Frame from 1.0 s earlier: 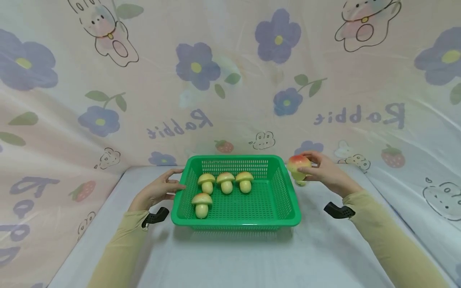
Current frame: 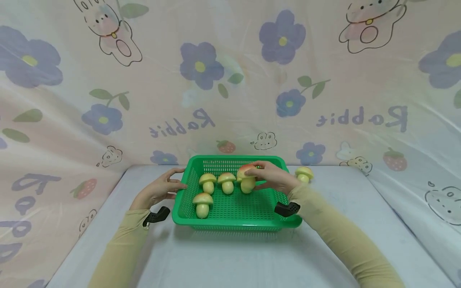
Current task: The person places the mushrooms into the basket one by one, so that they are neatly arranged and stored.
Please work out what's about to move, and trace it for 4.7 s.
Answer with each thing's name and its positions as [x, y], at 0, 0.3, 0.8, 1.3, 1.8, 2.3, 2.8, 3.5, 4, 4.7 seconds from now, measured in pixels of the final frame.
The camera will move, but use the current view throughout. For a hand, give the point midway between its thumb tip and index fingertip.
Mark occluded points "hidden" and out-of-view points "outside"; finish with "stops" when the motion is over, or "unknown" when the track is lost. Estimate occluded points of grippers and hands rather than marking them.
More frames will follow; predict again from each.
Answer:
yellow toy mushroom with reddish cap: [247, 178] [242, 178] [235, 185] [232, 193] [229, 198] [228, 203] [229, 205] [229, 204] [229, 204] [225, 205]
right hand: [248, 170] [241, 172] [232, 182] [229, 191] [226, 195] [226, 198] stops

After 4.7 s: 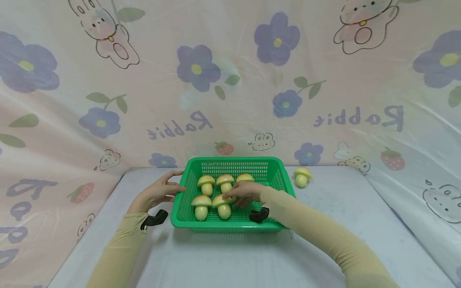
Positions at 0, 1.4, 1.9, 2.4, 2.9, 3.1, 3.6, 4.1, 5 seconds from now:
right hand: [228, 199] [274, 157] [305, 165] [323, 169] [323, 172] [321, 172] [314, 170] [308, 168] [303, 169]

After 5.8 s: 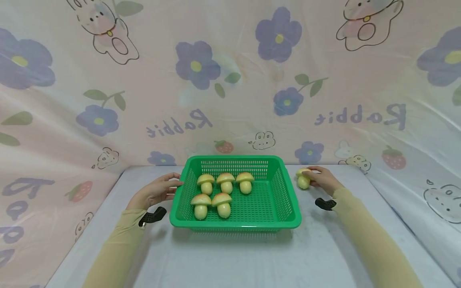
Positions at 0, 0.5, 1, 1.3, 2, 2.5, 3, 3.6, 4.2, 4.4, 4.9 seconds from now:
yellow toy mushroom with reddish cap: [303, 178] [307, 181] [313, 178] [312, 174] [306, 168] [290, 168] [268, 169] [250, 181] [247, 193] [248, 197] [247, 204]
right hand: [308, 170] [311, 172] [317, 171] [317, 166] [311, 161] [295, 162] [270, 163] [250, 175] [247, 187] [246, 192] [247, 199]

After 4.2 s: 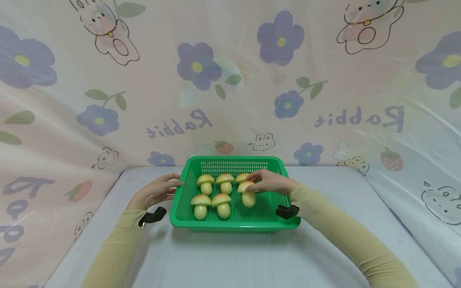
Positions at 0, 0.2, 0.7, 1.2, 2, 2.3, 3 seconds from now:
yellow toy mushroom with reddish cap: [247, 193] [247, 197] [247, 204] stops
right hand: [247, 187] [246, 192] [247, 199] [246, 200] [245, 201] [246, 201] [251, 192]

